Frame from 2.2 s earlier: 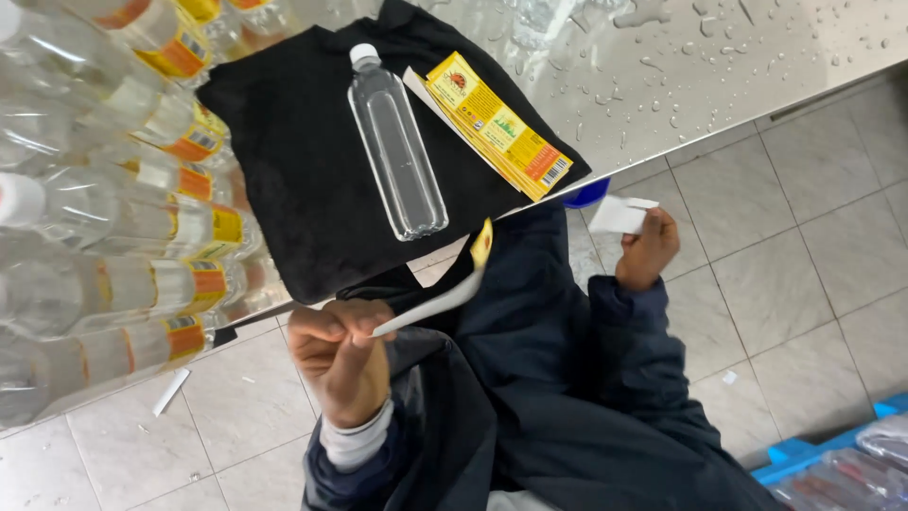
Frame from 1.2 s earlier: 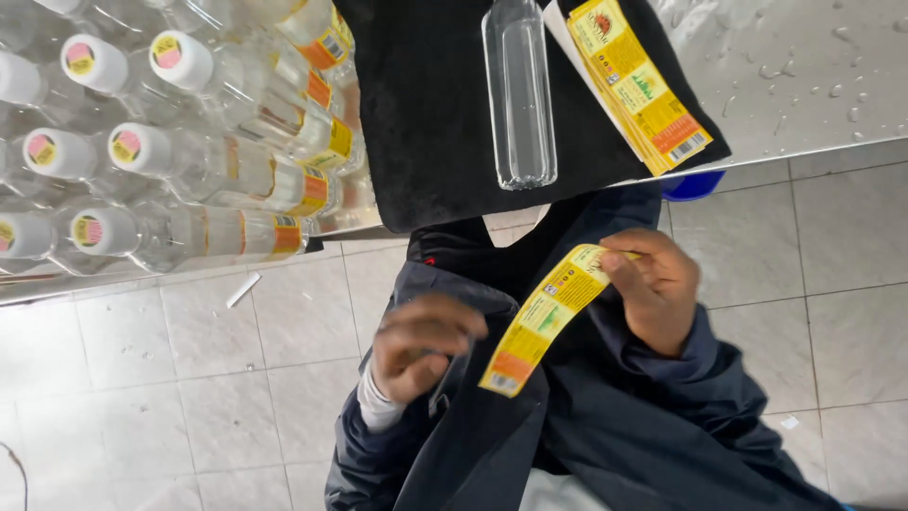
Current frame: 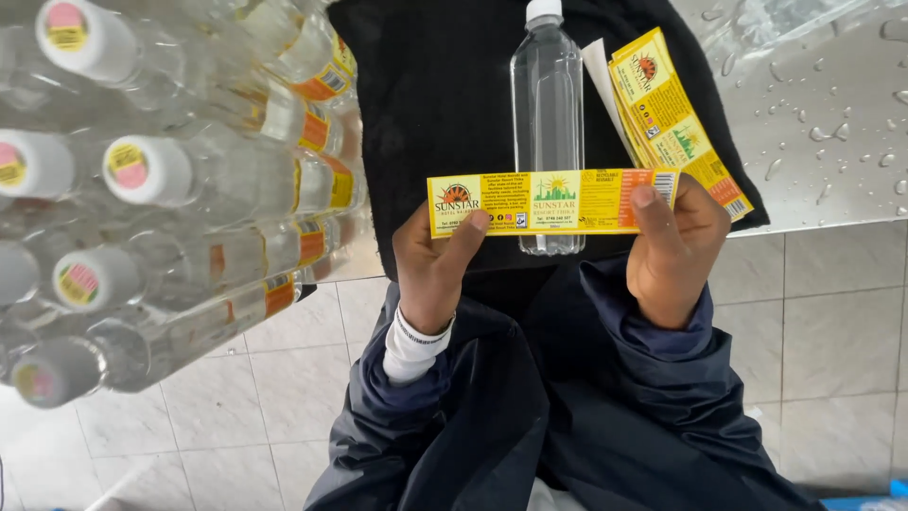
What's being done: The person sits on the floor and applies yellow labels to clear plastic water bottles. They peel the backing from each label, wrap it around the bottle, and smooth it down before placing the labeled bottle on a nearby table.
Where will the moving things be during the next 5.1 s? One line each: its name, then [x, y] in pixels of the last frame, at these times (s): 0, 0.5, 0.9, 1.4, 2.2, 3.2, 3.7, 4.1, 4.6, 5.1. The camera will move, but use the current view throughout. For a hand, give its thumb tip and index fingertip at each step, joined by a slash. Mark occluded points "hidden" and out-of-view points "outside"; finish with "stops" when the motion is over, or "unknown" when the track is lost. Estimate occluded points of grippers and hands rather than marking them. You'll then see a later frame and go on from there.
clear plastic bottle with white cap: [548, 131] [548, 131] [548, 131] [548, 131] [548, 131] [643, 169] outside [541, 391] [448, 314] [426, 318]
yellow bottle label: [553, 202] [558, 206] [557, 207] [557, 203] [541, 202] [507, 234] [519, 473] [496, 416] [532, 343] [502, 332]
left hand: [490, 213]/[486, 214] [494, 229]/[485, 216] [493, 231]/[485, 218] [496, 224]/[485, 217] [495, 207]/[494, 185] [598, 363]/[558, 305] outside/[530, 355] [553, 443]/[463, 249] [396, 293]/[425, 215] [378, 330]/[368, 241]
right hand: [639, 177]/[638, 196] [640, 181]/[631, 179] [636, 183]/[629, 177] [628, 183]/[631, 195] [551, 155]/[550, 154] [611, 148]/[790, 50] outside/[775, 461] [465, 401]/[578, 281] [551, 326]/[571, 299] [553, 359]/[557, 351]

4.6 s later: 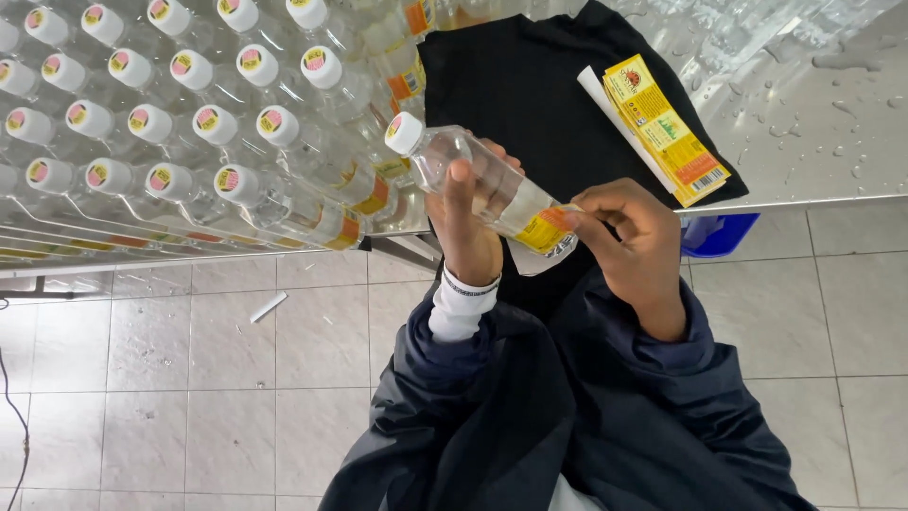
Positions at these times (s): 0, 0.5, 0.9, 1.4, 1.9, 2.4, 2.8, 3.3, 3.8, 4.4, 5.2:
clear plastic bottle with white cap: [482, 187] [467, 202] [455, 223] [450, 227] [448, 226] [448, 232] [447, 229] [452, 225] [435, 202] [454, 229] [482, 259]
yellow bottle label: [543, 230] [521, 220] [515, 230] [508, 231] [508, 230] [504, 228] [501, 227] [502, 224] [490, 208] [519, 230] [545, 247]
left hand: [449, 163]/[470, 136] [434, 195]/[429, 162] [427, 239]/[415, 180] [417, 247]/[405, 187] [417, 243]/[405, 187] [429, 257]/[401, 197] [429, 247]/[401, 193] [427, 235]/[407, 186] [380, 218]/[389, 168] [405, 260]/[406, 187] [480, 306]/[457, 213]
right hand: [558, 219]/[574, 201] [560, 246]/[564, 244] [569, 264]/[563, 269] [560, 276]/[557, 281] [564, 281]/[565, 282] [564, 282]/[571, 283] [565, 280]/[574, 282] [583, 254]/[591, 251] [531, 292]/[526, 287] [557, 263]/[518, 258] [622, 205]/[585, 210]

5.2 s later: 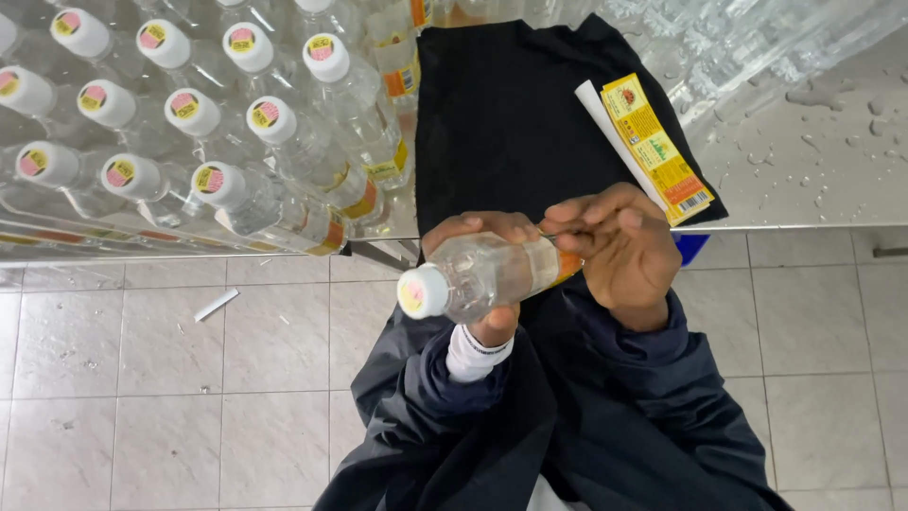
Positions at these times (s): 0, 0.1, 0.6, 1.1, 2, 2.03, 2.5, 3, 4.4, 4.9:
clear plastic bottle with white cap: [491, 273] [488, 279] [495, 296] [498, 284] [431, 259] [433, 255] [538, 28] outside hidden hidden
yellow bottle label: [555, 261] [558, 264] [545, 270] [545, 262] [509, 261] [504, 260] [473, 108] outside hidden hidden
yellow label with white backing: hidden hidden hidden hidden hidden hidden hidden hidden [527, 173] [491, 192]
left hand: [493, 324]/[465, 222] [489, 335]/[464, 226] [528, 356]/[490, 250] [539, 345]/[506, 234] [384, 318]/[414, 205] [390, 310]/[419, 199] [557, 137]/[489, 57] [543, 219]/[519, 160] [542, 236]/[542, 231] [540, 247]/[539, 244]
right hand: [629, 221]/[590, 224] [661, 227]/[625, 215] [511, 314]/[559, 246] [521, 312]/[541, 239] [504, 310]/[532, 247] [487, 301]/[510, 244] [495, 77]/[521, 62] [439, 2]/outside [558, 254]/[601, 215] [534, 250]/[546, 227]

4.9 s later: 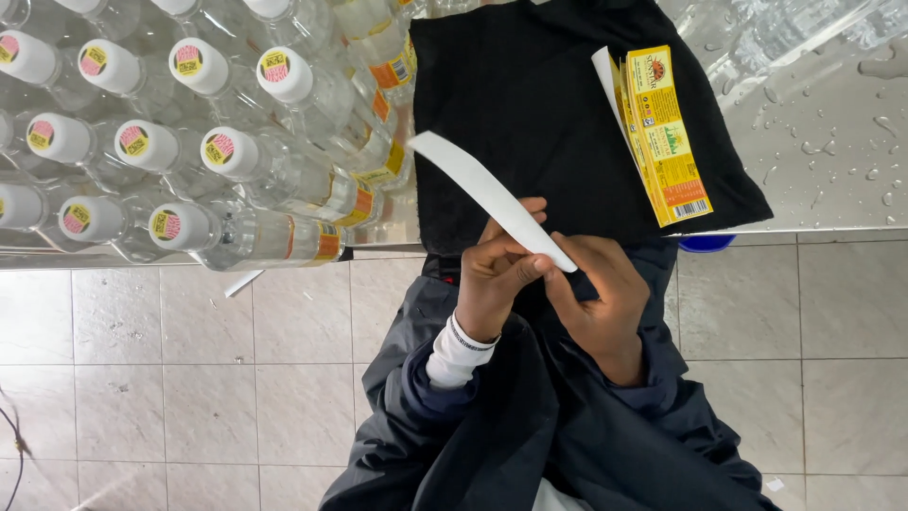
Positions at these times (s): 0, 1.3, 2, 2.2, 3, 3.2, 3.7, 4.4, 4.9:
yellow label with white backing: [494, 196] [550, 198] [532, 199] [536, 200] [532, 214] [514, 208] [518, 192] [521, 194] [527, 204]
left hand: [547, 258]/[546, 253] [558, 269]/[560, 258] [556, 271]/[559, 267] [551, 271]/[555, 267] [535, 266]/[546, 265] [545, 258]/[556, 254] [545, 265]/[530, 272] [544, 262]/[516, 228] [539, 261]/[517, 233]
right hand: [539, 262]/[553, 236] [566, 271]/[569, 244] [568, 268]/[553, 248] [588, 255]/[566, 243] [613, 244]/[594, 238] [560, 255]/[558, 244] [597, 249]/[617, 213] [563, 281]/[576, 257] [561, 273]/[580, 261]

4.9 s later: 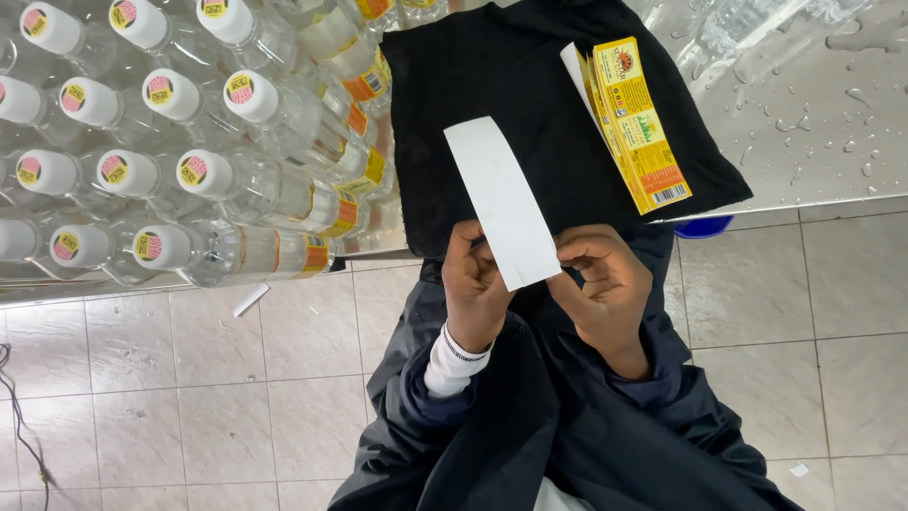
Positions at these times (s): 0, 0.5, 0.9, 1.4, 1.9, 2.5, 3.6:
yellow label with white backing: [504, 202] [503, 207] [491, 207] [493, 205] [510, 205] [545, 234] [549, 245]
left hand: [520, 257]/[497, 230] [518, 258]/[499, 231] [513, 248]/[497, 226] [510, 250]/[496, 224] [516, 260]/[507, 229] [541, 285]/[547, 254] [549, 284]/[544, 276]
right hand: [542, 266]/[560, 253] [541, 272]/[554, 264] [543, 272]/[550, 258] [553, 259]/[553, 257] [552, 300]/[579, 217] [614, 233]/[590, 222] [579, 269]/[572, 269]

